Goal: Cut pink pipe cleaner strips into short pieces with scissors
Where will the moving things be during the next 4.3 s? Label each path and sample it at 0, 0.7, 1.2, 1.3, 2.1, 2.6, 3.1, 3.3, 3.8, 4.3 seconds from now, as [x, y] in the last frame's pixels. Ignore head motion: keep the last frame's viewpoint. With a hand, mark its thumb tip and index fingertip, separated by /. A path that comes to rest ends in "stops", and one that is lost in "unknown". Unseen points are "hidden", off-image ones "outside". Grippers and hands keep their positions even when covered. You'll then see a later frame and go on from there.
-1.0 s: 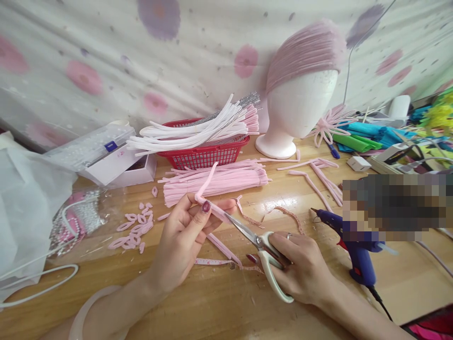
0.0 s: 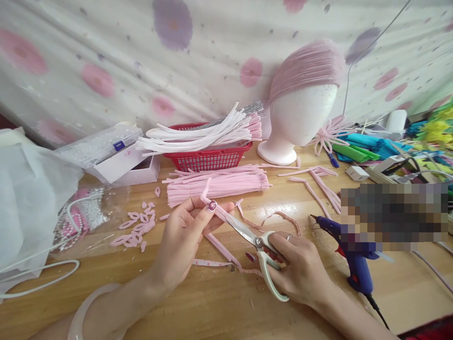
white-handled scissors: [260, 244] [266, 244] [261, 249] [260, 248] [268, 226] [281, 239] [283, 226] [264, 236] [263, 240] [260, 240]
right hand: [263, 251]/[280, 264] [256, 259]/[280, 267] [254, 263]/[280, 271] [255, 261]/[282, 270] [262, 239]/[280, 249] [295, 244]/[297, 248] [274, 239]/[297, 249] [261, 250]/[288, 260] [270, 249]/[290, 265] [272, 246]/[286, 264]

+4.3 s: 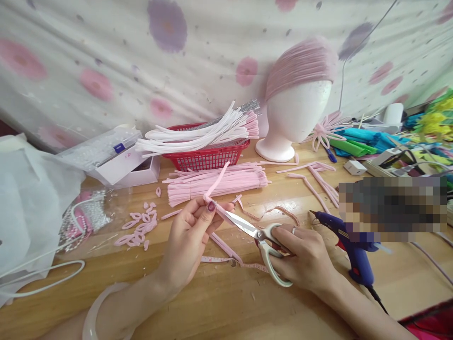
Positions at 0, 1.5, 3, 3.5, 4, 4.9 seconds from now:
white-handled scissors: [260, 235] [273, 232] [259, 242] stops
bent pink pipe cleaner: [207, 195] [239, 227] [200, 211] [200, 213] [201, 215] [196, 214]
left hand: [217, 204]/[216, 207] [250, 243]/[256, 229] [223, 207]/[221, 208] [225, 207]/[224, 210] [225, 210]/[222, 212] [224, 205]/[217, 208]
right hand: [272, 240]/[285, 257] [265, 270]/[262, 267] [256, 250]/[276, 259] [258, 250]/[274, 260] [266, 243]/[273, 257] [259, 247]/[279, 261]

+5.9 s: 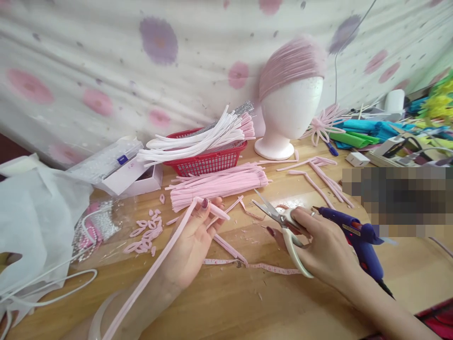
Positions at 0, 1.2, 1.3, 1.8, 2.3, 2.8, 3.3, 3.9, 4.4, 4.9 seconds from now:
white-handled scissors: [282, 220] [265, 234] [266, 234] [265, 235] [268, 231] [268, 232] [268, 233] [266, 233] [276, 218] [274, 233]
bent pink pipe cleaner: [188, 212] [198, 219] [198, 221] [199, 221] [199, 228] [201, 234] [200, 236] [191, 228] [197, 229] [191, 218]
left hand: [211, 200]/[205, 203] [223, 208]/[230, 222] [224, 210]/[230, 224] [224, 210]/[226, 221] [225, 213]/[232, 217] [225, 220]/[233, 218] [225, 222]/[232, 222] [218, 211]/[227, 218] [217, 207]/[217, 217] [216, 201]/[213, 210]
right hand: [277, 227]/[296, 238] [270, 233]/[279, 242] [270, 234]/[279, 242] [275, 234]/[285, 246] [272, 230]/[282, 241] [275, 230]/[284, 243] [276, 230]/[287, 245] [269, 231]/[281, 241] [265, 226]/[282, 234] [292, 235]/[290, 239]

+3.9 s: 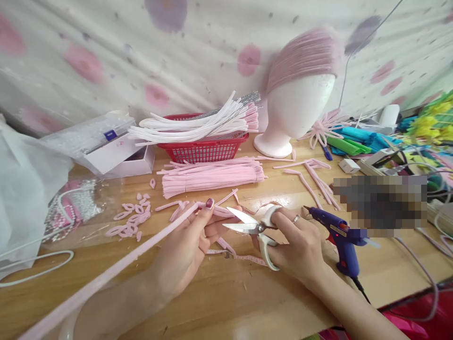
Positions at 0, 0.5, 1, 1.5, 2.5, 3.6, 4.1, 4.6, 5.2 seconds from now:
white-handled scissors: [260, 228] [271, 214] [265, 229] [282, 208] [264, 235] [267, 221] [261, 224] [255, 227] [254, 229]
bent pink pipe cleaner: [184, 216] [191, 219] [185, 206] [188, 206] [190, 217] [177, 196] [202, 185] [205, 187] [208, 189]
left hand: [215, 202]/[224, 210] [215, 197]/[213, 208] [214, 191]/[210, 200] [219, 194]/[212, 198] [227, 207]/[211, 211] [212, 188]/[216, 201] [219, 200]/[209, 221] unknown
right hand: [263, 226]/[274, 237] [260, 221]/[275, 230] [283, 232]/[280, 235] [274, 218]/[287, 228] [274, 234]/[278, 243] [266, 223]/[279, 233] [272, 223]/[273, 227] [261, 229]/[269, 238] [261, 229]/[270, 240]

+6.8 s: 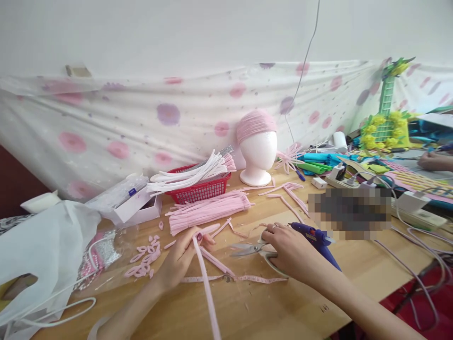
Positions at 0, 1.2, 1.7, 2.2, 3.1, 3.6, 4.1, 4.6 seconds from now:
white-handled scissors: [258, 248] [266, 261] [309, 238] [432, 276] [235, 226] [231, 227] [234, 229] [236, 232]
bent pink pipe cleaner: [200, 257] [215, 285] stops
bent pink pipe cleaner: [290, 208] [290, 208] [290, 208] [283, 212] [226, 260] [223, 256] [231, 252] [224, 252]
left hand: [202, 237]/[211, 242] [277, 203]/[275, 197] [239, 182]/[242, 183] [272, 216]/[268, 208] [213, 234]/[219, 232] [218, 225]/[223, 231] stops
right hand: [275, 251]/[269, 252] [281, 268]/[279, 268] [281, 235]/[287, 234] [357, 254]/[361, 268] [218, 245]/[228, 239] [220, 251]/[226, 248] [222, 253]/[231, 248] [220, 250]/[229, 252]

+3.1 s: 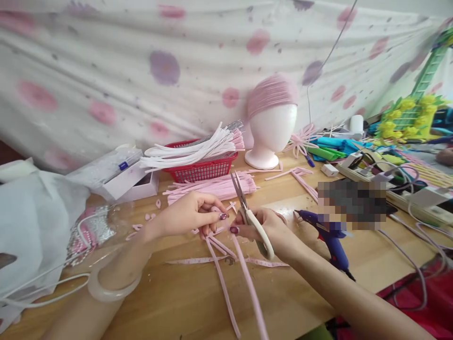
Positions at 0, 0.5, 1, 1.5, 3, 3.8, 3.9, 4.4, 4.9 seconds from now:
white-handled scissors: [247, 214] [242, 215] [246, 218] [246, 220] [248, 215] [242, 219] [246, 216] [260, 209] [259, 226]
bent pink pipe cleaner: [241, 257] [236, 251] [247, 248] [236, 245] [239, 247] [238, 248] [243, 249] [217, 234] [231, 239]
left hand: [221, 221]/[228, 219] [228, 213]/[232, 218] [231, 212]/[227, 220] [228, 208]/[227, 217] [239, 225]/[235, 227] [237, 214]/[233, 218] [242, 219]/[233, 215] [234, 205]/[234, 207] [235, 209]/[236, 215]
right hand: [228, 235]/[238, 228] [229, 241]/[235, 237] [234, 246]/[241, 237] [229, 240]/[237, 240] [236, 233]/[239, 231] [231, 240]/[237, 237] [233, 236]/[237, 234] [246, 222]/[255, 225] [258, 232]/[270, 238]

